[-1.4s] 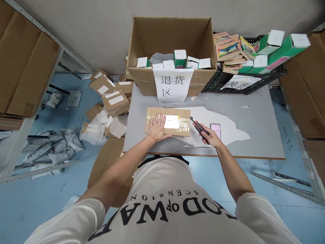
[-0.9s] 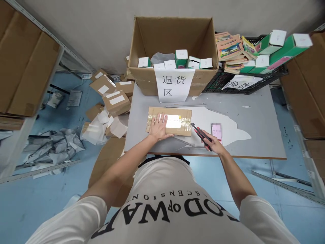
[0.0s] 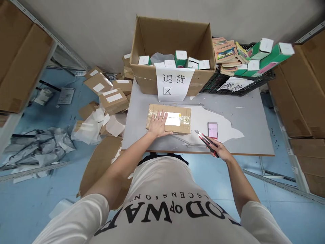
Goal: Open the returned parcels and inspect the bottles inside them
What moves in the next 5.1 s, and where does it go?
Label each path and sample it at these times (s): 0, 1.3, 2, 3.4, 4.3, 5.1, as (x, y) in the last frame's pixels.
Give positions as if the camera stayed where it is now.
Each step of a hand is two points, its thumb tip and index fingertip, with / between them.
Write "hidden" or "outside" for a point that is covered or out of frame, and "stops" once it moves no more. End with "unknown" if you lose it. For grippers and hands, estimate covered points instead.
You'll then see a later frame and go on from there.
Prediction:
red and black utility knife: (208, 143) (134, 118) (135, 121) (132, 132) (150, 121) (201, 125)
left hand: (173, 133)/(167, 113) (136, 114)/(136, 119) (139, 117)/(137, 123) (135, 130)/(131, 136) (150, 118)/(150, 121) (153, 127)/(145, 117)
right hand: (209, 144)/(206, 136) (176, 123)/(177, 112) (174, 124)/(176, 114) (174, 124)/(175, 116) (167, 130)/(168, 116) (199, 132)/(201, 126)

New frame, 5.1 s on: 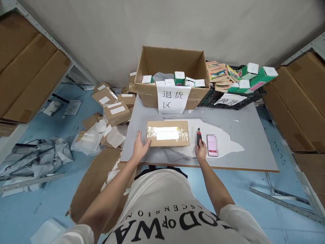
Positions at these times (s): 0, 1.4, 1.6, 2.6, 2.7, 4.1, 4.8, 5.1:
red and black utility knife: (199, 138) (172, 152) stops
left hand: (152, 139)/(144, 130) (167, 147)/(167, 139) (167, 147)/(167, 139) (167, 147)/(167, 138) (167, 147)/(167, 138) (144, 143)/(153, 121) stops
right hand: (198, 144)/(200, 138) (165, 134)/(161, 123) (165, 132)/(158, 125) (154, 130)/(152, 131) (153, 127)/(153, 129) (178, 126)/(182, 113) (145, 141)/(149, 132) (147, 140)/(149, 134)

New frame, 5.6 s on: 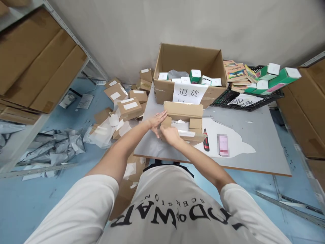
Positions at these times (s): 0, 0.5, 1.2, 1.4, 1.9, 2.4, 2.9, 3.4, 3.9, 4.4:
small cardboard parcel box: (183, 125) (184, 131) (184, 129) (184, 130) (184, 131) (185, 130) (185, 134) (184, 132) (186, 130) (187, 130)
green and white product box: hidden (183, 137) (183, 137) (183, 137) (183, 137) (183, 137) (183, 137) (183, 137) (170, 134) (171, 134)
left hand: (161, 136)/(168, 115) (162, 135)/(170, 116) (176, 134)/(177, 126) (173, 132)/(177, 126) (178, 135)/(181, 128) (179, 137)/(179, 134) (170, 147)/(166, 128) (170, 145)/(165, 123) stops
right hand: (161, 134)/(162, 133) (173, 159)/(169, 149) (191, 134)/(188, 131) (191, 134)/(187, 131) (190, 138)/(190, 130) (193, 133)/(192, 129) (205, 145)/(207, 128) (200, 147)/(207, 126) (172, 135)/(169, 134) (171, 138)/(168, 130)

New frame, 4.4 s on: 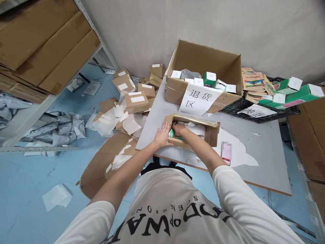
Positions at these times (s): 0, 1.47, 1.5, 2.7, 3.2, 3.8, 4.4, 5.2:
small cardboard parcel box: (192, 133) (191, 134) (191, 134) (190, 132) (187, 128) (179, 120) (179, 118) (175, 117)
green and white product box: (175, 134) (178, 130) (178, 130) (182, 130) (181, 126) (210, 104) (253, 104) (236, 122)
white wrapping sheet: (196, 130) (196, 130) (196, 130) (196, 130) (196, 130) (192, 119) (218, 114) (184, 124)
left hand: (173, 146)/(170, 124) (172, 147)/(171, 135) (172, 147)/(171, 135) (172, 146)/(171, 134) (169, 139)/(168, 128) (165, 131)/(162, 118) (164, 128)/(161, 117) (189, 129)/(194, 124)
right hand: (174, 138)/(172, 129) (178, 136)/(176, 127) (179, 135)/(177, 127) (182, 137)/(181, 129) (181, 132)/(181, 124) (205, 110)/(210, 101) (252, 101)/(266, 89) (237, 126)/(248, 116)

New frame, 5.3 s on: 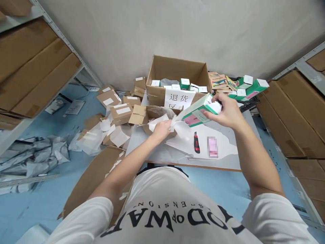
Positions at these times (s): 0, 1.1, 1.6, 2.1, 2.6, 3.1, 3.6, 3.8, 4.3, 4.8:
green and white product box: (199, 112) (190, 136) (190, 136) (191, 136) (186, 140) stops
white wrapping sheet: (169, 125) hidden (66, 98) (111, 117) (88, 128) stops
right hand: (206, 113)/(213, 105) (190, 137)/(193, 133) (190, 138)/(192, 133) (192, 139)/(194, 133) (188, 145)/(188, 138) (189, 141)/(185, 135) (191, 132)/(187, 132) (190, 135)/(187, 135) (191, 142)/(187, 135) (192, 143)/(188, 146)

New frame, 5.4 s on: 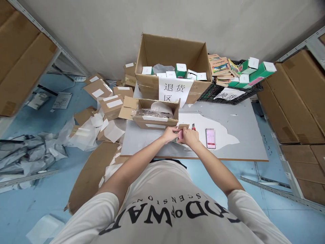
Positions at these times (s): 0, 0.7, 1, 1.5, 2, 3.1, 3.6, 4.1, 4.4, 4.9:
green and white product box: (182, 136) (180, 135) (180, 134) (181, 132) hidden hidden (173, 137) stops
pink bottle: (181, 135) (181, 135) (182, 134) (188, 131) (202, 115) (181, 126) (185, 128) (185, 127) (182, 126) (187, 126)
left hand: (180, 136)/(182, 130) (179, 137)/(180, 132) (181, 144)/(178, 126) (182, 141)/(177, 124) unknown
right hand: (178, 140)/(184, 132) (181, 140)/(182, 130) (181, 141)/(183, 130) (189, 137)/(188, 124) (220, 122)/(225, 108) (185, 141)/(190, 126) (186, 137)/(192, 126) unknown

